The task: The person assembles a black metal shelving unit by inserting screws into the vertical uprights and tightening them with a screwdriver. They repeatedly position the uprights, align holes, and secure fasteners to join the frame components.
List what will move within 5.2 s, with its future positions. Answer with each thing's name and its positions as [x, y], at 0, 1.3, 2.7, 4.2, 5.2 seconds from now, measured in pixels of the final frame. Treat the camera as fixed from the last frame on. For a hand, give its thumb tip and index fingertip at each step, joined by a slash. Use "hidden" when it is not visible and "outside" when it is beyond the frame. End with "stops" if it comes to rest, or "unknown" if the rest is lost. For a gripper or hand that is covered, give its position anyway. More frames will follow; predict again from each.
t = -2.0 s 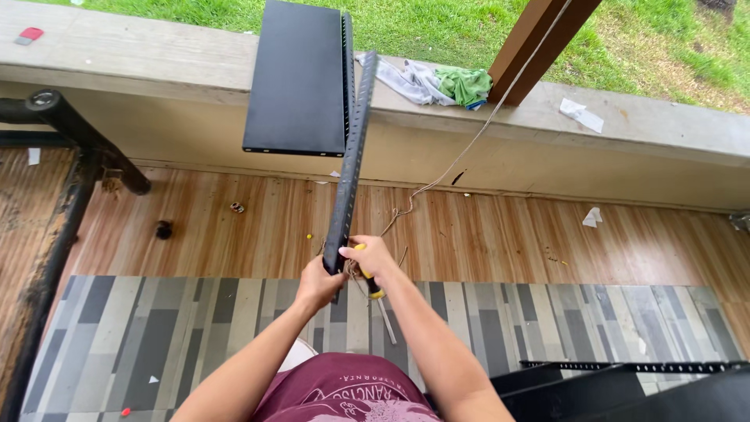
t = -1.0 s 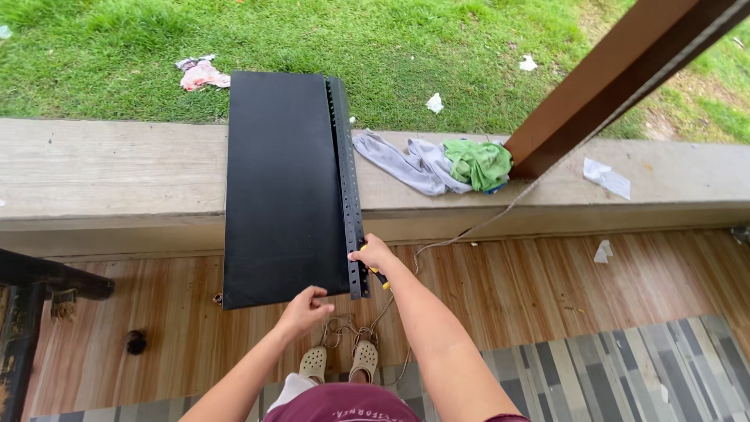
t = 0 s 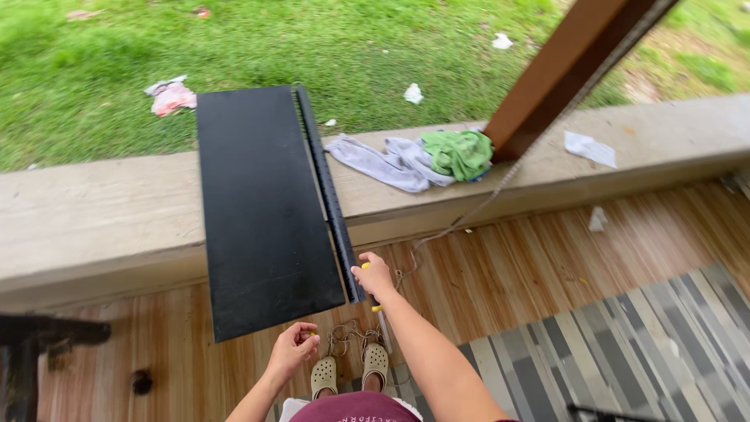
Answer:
black slotted metal upright: [328, 190] [329, 247] stops
yellow and black screwdriver: [375, 302] outside outside outside outside
black metal shelving unit: [609, 415] [609, 415] outside outside [493, 376]
left hand: [318, 337]/[317, 330] outside outside outside outside
right hand: [353, 268]/[361, 256] outside outside outside outside

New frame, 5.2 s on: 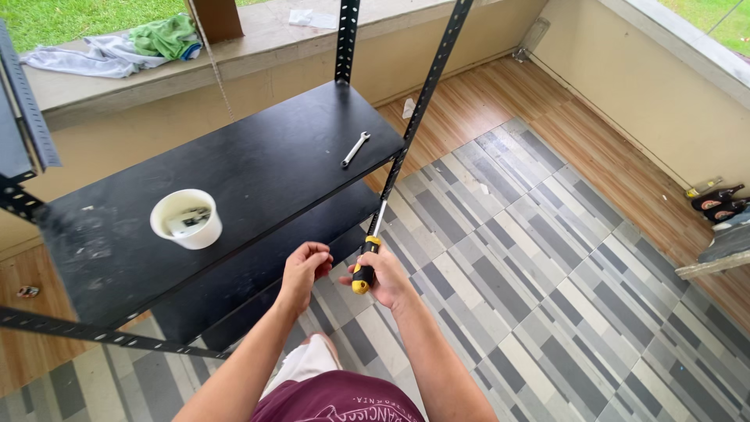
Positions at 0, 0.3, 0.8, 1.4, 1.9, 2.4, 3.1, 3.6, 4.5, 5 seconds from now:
yellow and black screwdriver: [371, 246] [388, 186] [434, 132] [441, 56] [379, 32] [353, 18] [339, 13] [316, 31] [309, 25] [302, 39]
left hand: [322, 255]/[326, 252] [355, 180]/[357, 179] [363, 114]/[365, 110] [431, 110]/[436, 107] [333, 42]/[319, 49] [330, 47]/[328, 54] [350, 70]/[344, 72] [327, 75]/[324, 77] stops
right hand: [361, 258]/[363, 247] [389, 204]/[386, 186] [451, 133]/[433, 132] [457, 57]/[440, 59] [393, 31]/[378, 34] [366, 13]/[352, 22] [344, 5]/[335, 16] [318, 22]/[311, 32] [303, 22]/[304, 21] [298, 28]/[292, 39]

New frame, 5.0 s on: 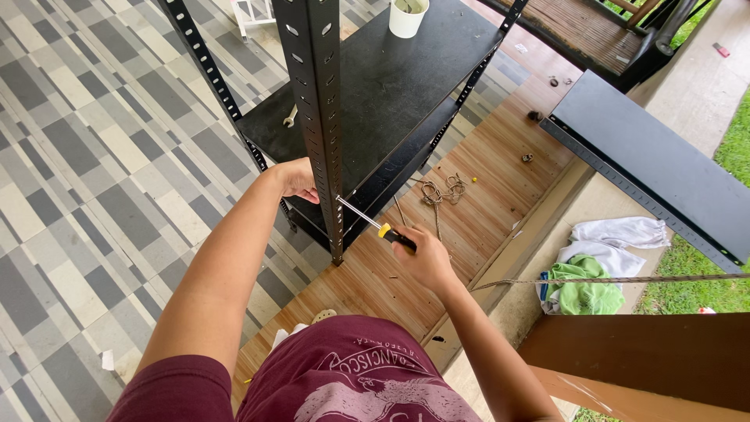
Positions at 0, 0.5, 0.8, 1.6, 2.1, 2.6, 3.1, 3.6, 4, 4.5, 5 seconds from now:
right hand: [397, 247]/[399, 230] [395, 257]/[384, 231] [384, 262]/[385, 230] [407, 249]/[391, 261] [404, 257]/[399, 238] [391, 261]/[386, 236] [399, 254]/[386, 233] [383, 273]/[390, 249] [391, 267]/[391, 236] [392, 257]/[386, 235] [401, 263]/[401, 235]

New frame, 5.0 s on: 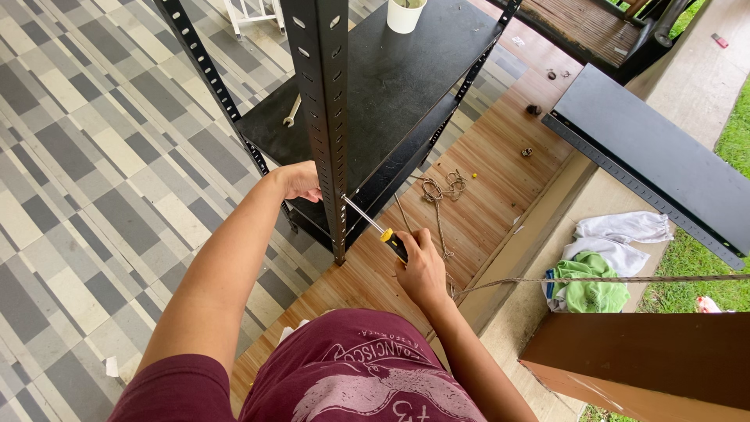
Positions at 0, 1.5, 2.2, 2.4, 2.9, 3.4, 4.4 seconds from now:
yellow and black screwdriver: [386, 234] [383, 243] [365, 188] [361, 183] [367, 181] [374, 177] [387, 185]
left hand: [336, 191]/[335, 189] [298, 196]/[300, 197] [300, 193]/[317, 193] [323, 174]/[330, 179] [336, 194]/[333, 188] [340, 200]/[337, 192] [346, 203]/[343, 193]
right hand: [401, 260]/[401, 233] [393, 268]/[389, 235] [346, 191]/[347, 196] [343, 186]/[342, 192] [344, 189]/[345, 191] [348, 194]/[355, 192] [355, 198]/[366, 194]

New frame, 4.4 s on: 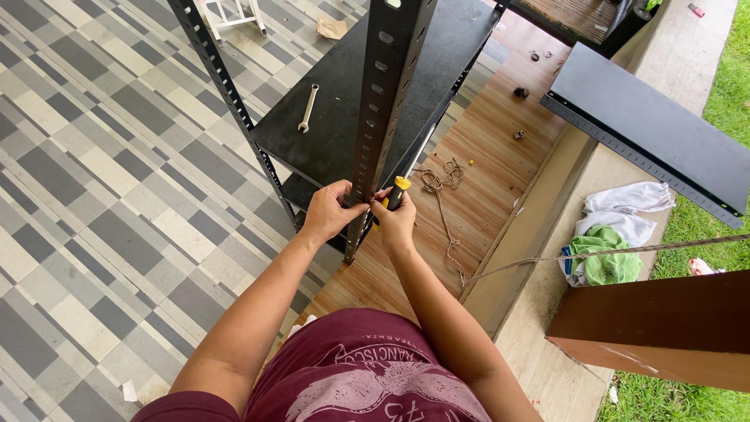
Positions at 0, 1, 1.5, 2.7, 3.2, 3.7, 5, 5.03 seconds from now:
yellow and black screwdriver: [402, 183] [406, 185] [409, 185] [433, 195] [414, 191] [408, 168] outside outside
left hand: [366, 206]/[362, 197] [370, 207]/[364, 200] [370, 208]/[365, 201] [349, 212]/[347, 227] [397, 212]/[405, 213] [395, 177]/[400, 172] [341, 89]/[337, 83] [337, 92]/[333, 85]
right hand: [372, 200]/[383, 194] [375, 201]/[384, 197] [376, 200]/[387, 196] [400, 212]/[410, 209] [409, 219]/[416, 210] [413, 190]/[418, 181] outside outside

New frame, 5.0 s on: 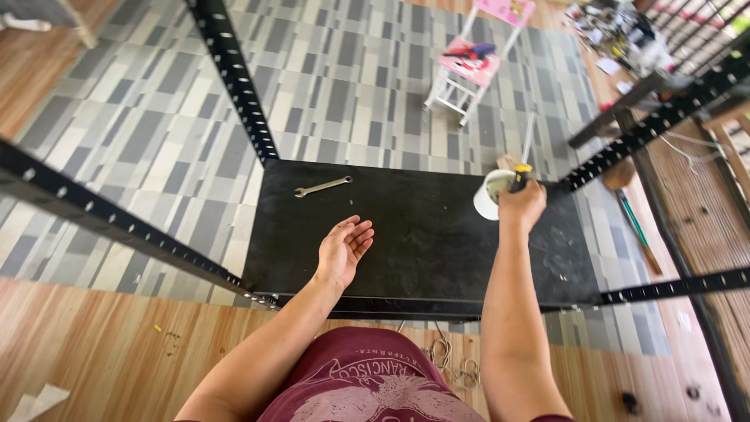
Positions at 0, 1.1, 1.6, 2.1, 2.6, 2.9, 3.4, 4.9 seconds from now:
yellow and black screwdriver: [523, 169] [277, 232] [296, 257] [216, 289] [309, 322] [356, 331] [436, 316] [372, 296]
left hand: [348, 226]/[356, 219] [226, 251]/[232, 251] [267, 182]/[269, 184] [229, 77]/[268, 48] [371, 163]/[384, 157] [401, 93]/[411, 111] [397, 53]/[416, 73] [439, 83]/[440, 74]
right hand: [505, 186]/[519, 184] [250, 245]/[256, 241] [265, 267]/[289, 242] [170, 321]/[226, 302] [261, 364]/[307, 361] [324, 405]/[363, 381] [435, 402]/[480, 364] outside

